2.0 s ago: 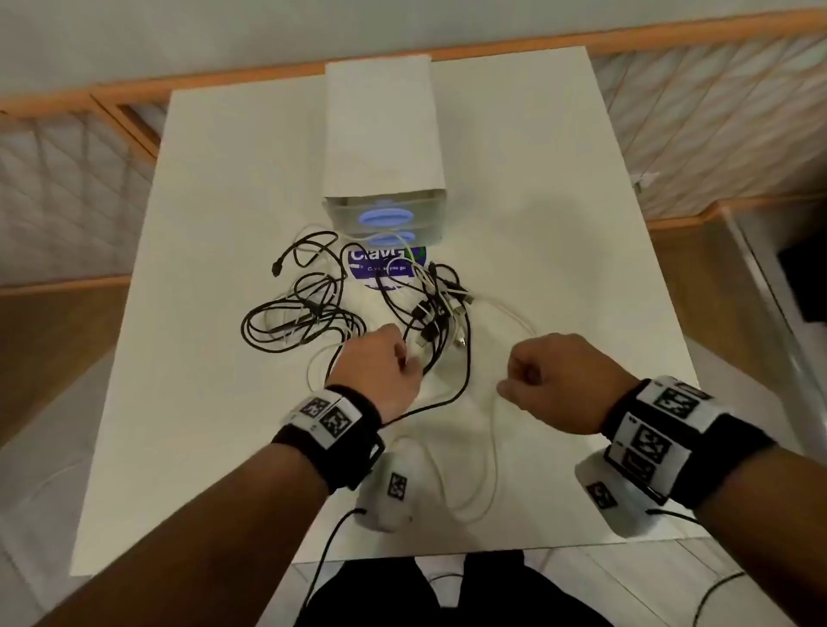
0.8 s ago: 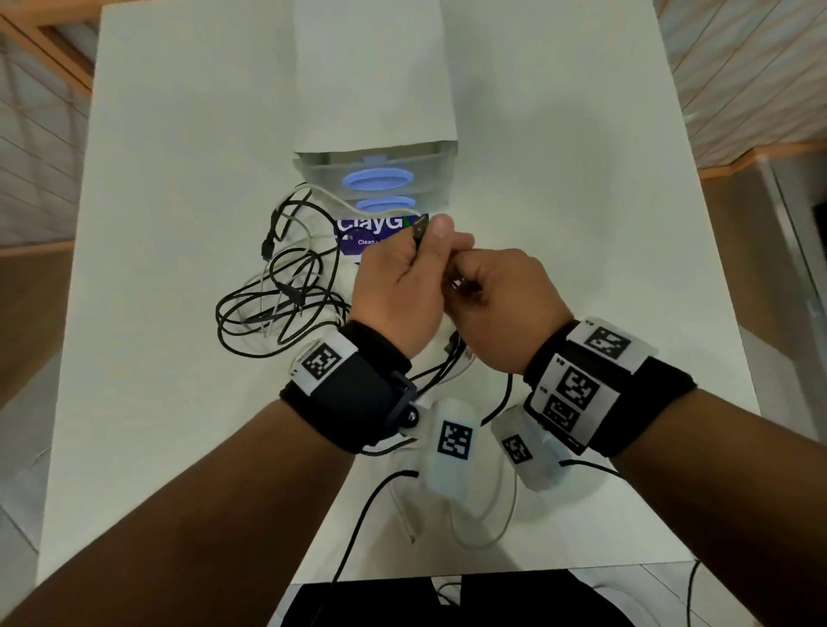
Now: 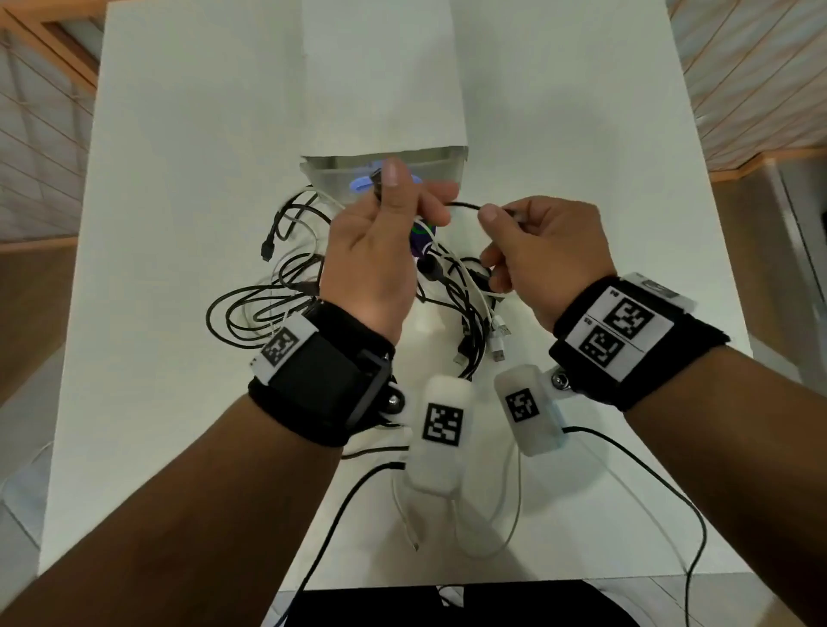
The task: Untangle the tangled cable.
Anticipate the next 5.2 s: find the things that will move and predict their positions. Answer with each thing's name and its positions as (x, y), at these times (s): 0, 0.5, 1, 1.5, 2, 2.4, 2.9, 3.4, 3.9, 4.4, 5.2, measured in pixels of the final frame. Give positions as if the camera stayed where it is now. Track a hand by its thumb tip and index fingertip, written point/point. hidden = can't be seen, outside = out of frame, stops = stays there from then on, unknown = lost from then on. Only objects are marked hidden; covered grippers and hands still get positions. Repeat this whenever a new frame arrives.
tangled black and white cables: (426, 284) (416, 285) (431, 328) (435, 317) (403, 305) (430, 308) (451, 319) (452, 316) (457, 320) (490, 312) (571, 295)
left hand: (388, 168)/(439, 228) (349, 123)/(403, 193) (499, 290)/(463, 302) (494, 278)/(443, 264) (525, 340)/(507, 346) (482, 231)/(476, 255) (498, 307)/(487, 318) (487, 289)/(446, 329) (485, 313)/(433, 337) (507, 300)/(459, 330) (587, 323)/(559, 341)
right hand: (485, 204)/(485, 223) (438, 301)/(447, 293) (483, 295)/(478, 266) (480, 306)/(478, 328) (518, 203)/(508, 243) (471, 297)/(463, 303) (554, 194)/(524, 231) (591, 146)/(549, 198) (596, 158)/(562, 188) (644, 151)/(609, 183) (588, 260)/(561, 282)

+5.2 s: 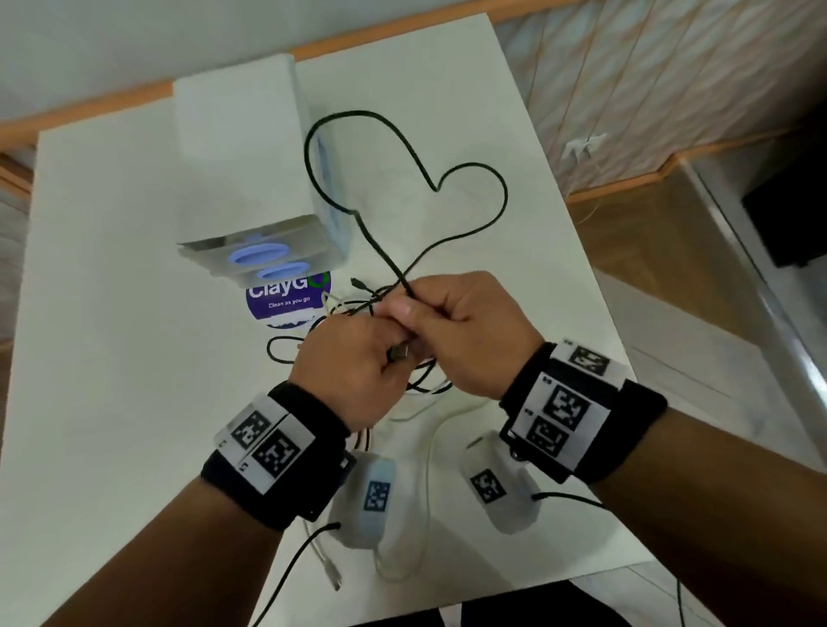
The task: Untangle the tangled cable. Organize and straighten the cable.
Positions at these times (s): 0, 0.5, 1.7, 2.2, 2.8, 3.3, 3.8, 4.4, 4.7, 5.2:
tangled black and white cables: (398, 330) (388, 332) (387, 353) (456, 338) (428, 355) (407, 356) (405, 355) (406, 357) (417, 365) (408, 361)
left hand: (419, 351)/(404, 370) (412, 346)/(390, 368) (393, 360)/(369, 353) (463, 273)/(448, 282) (389, 303)/(399, 305) (348, 287)/(360, 290) (327, 277)/(343, 275) (337, 274)/(352, 272) (344, 272)/(353, 268) (331, 258)/(347, 242)
right hand: (396, 299)/(386, 320) (401, 289)/(393, 326) (489, 182)/(468, 217) (652, 240)/(630, 236) (481, 337)/(497, 319) (539, 271)/(527, 276) (633, 327)/(625, 328) (641, 303)/(631, 295) (516, 297)/(504, 250) (436, 301)/(426, 280)

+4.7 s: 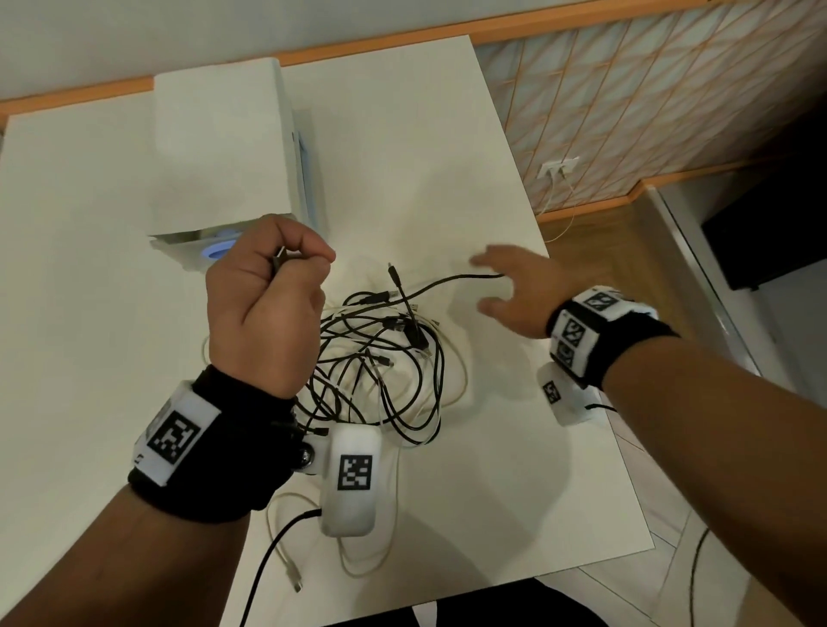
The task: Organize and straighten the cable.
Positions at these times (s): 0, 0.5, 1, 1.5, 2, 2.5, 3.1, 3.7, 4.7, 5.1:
tangled black and white cables: (381, 359) (374, 357) (359, 354) (407, 336) (433, 354) (405, 365) (378, 370) (372, 360) (365, 360) (371, 363)
left hand: (314, 267)/(322, 264) (300, 251)/(315, 236) (272, 251)/(280, 231) (289, 172)/(329, 195) (484, 266)/(503, 265) (366, 260)/(371, 294) (369, 295)/(362, 316) (407, 297)/(403, 295) (328, 222)/(352, 238) (309, 214)/(341, 241)
right hand: (484, 303)/(474, 258) (406, 302)/(397, 282) (388, 254)/(381, 266) (469, 226)/(493, 281) (466, 242)/(437, 214) (462, 327)/(451, 336) (407, 339)/(415, 343) (409, 286)/(409, 288) (400, 324)/(393, 328) (413, 301)/(404, 318)

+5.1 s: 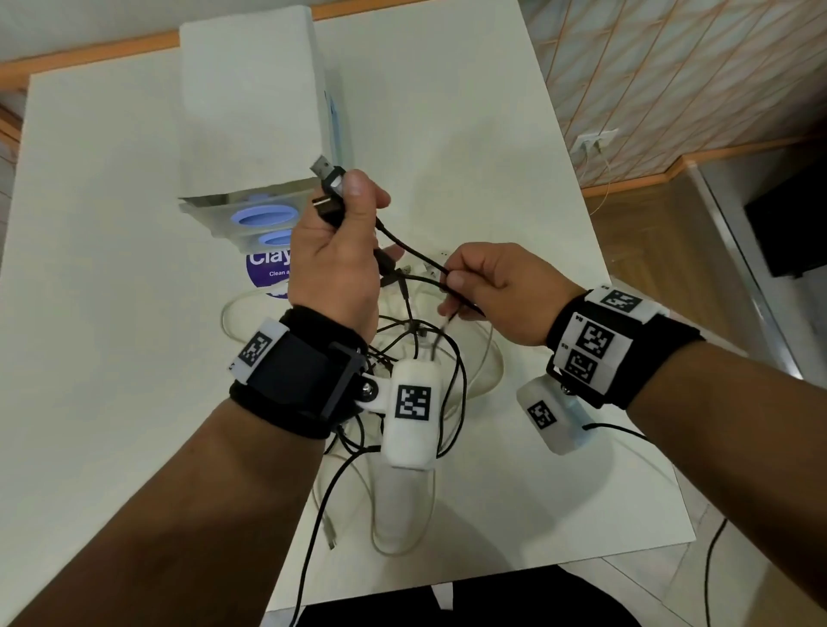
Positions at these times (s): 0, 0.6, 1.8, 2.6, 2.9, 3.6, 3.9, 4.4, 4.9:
tangled black and white cables: (411, 339) (427, 353) (441, 349) (440, 343) (441, 339) (442, 341) (443, 340) (457, 330) (445, 326)
left hand: (354, 174)/(385, 205) (458, 285)/(426, 314) (482, 216)/(480, 237) (476, 294)/(461, 301) (468, 272)/(454, 285) (480, 291)/(459, 311) (476, 281)/(432, 316) (470, 265)/(425, 300) (451, 261)/(425, 288)
right hand: (453, 275)/(444, 292) (459, 274)/(457, 280) (453, 309)/(459, 318) (496, 249)/(490, 261) (477, 230)/(469, 244) (459, 260)/(453, 268) (512, 176)/(494, 177) (521, 149)/(508, 166) (504, 150)/(499, 163)

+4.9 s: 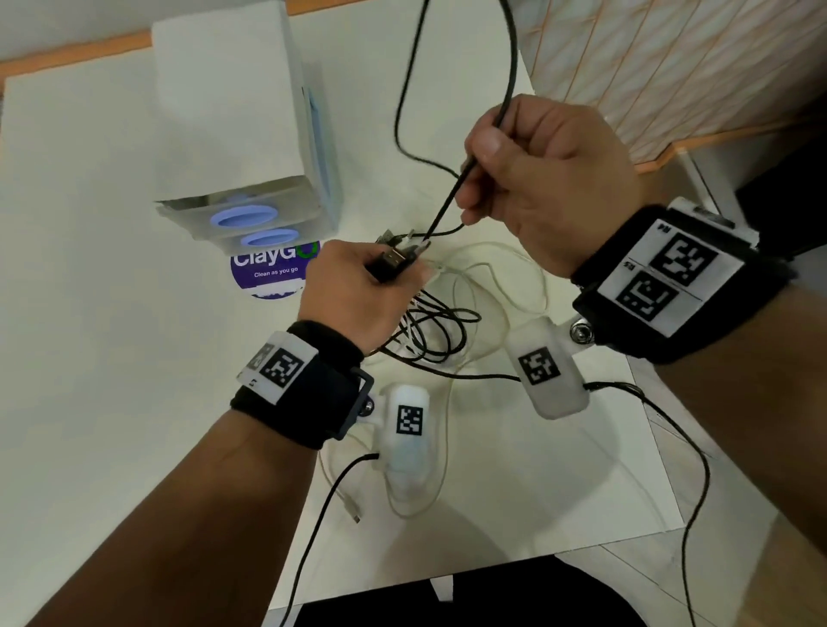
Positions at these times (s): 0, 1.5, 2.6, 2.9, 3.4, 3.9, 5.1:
tangled black and white cables: (426, 323) (448, 314) (436, 300) (418, 305) (413, 297) (420, 303) (399, 296)
left hand: (432, 257)/(407, 285) (448, 247)/(427, 277) (387, 202)/(391, 244) (341, 195)/(325, 266) (314, 172)/(312, 255) (282, 162)/(311, 224) (312, 182)/(295, 242)
right hand: (477, 144)/(472, 158) (603, 291)/(598, 257) (590, 258)/(608, 220) (513, 254)/(505, 231) (506, 170)/(499, 174) (529, 259)/(539, 278) (448, 188)/(425, 191)

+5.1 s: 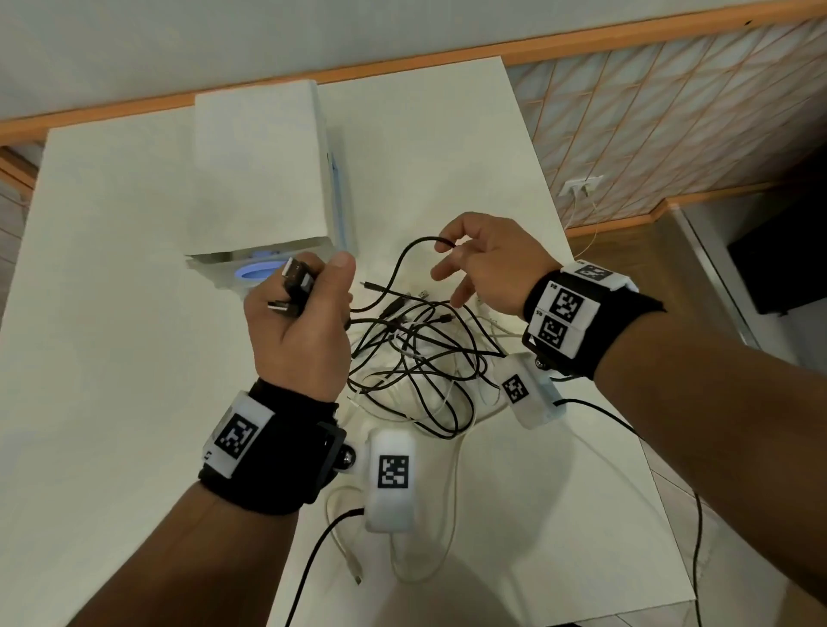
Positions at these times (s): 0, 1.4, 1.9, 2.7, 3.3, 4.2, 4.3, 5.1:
tangled black and white cables: (413, 356) (483, 361) (454, 371) (453, 358) (462, 348) (456, 358) (455, 355) (468, 370)
left hand: (342, 255)/(322, 309) (494, 299)/(519, 297) (468, 308)/(484, 327) (440, 243)/(423, 301) (465, 229)/(447, 298) (396, 231)/(414, 259) (387, 225)/(410, 248) (505, 329)/(464, 344)
right hand: (460, 252)/(439, 254) (475, 260)/(458, 221) (431, 260)/(455, 304) (483, 315)/(496, 318) (461, 242)/(472, 270) (469, 301)/(465, 286) (474, 296)/(469, 294) (481, 276)/(510, 286)

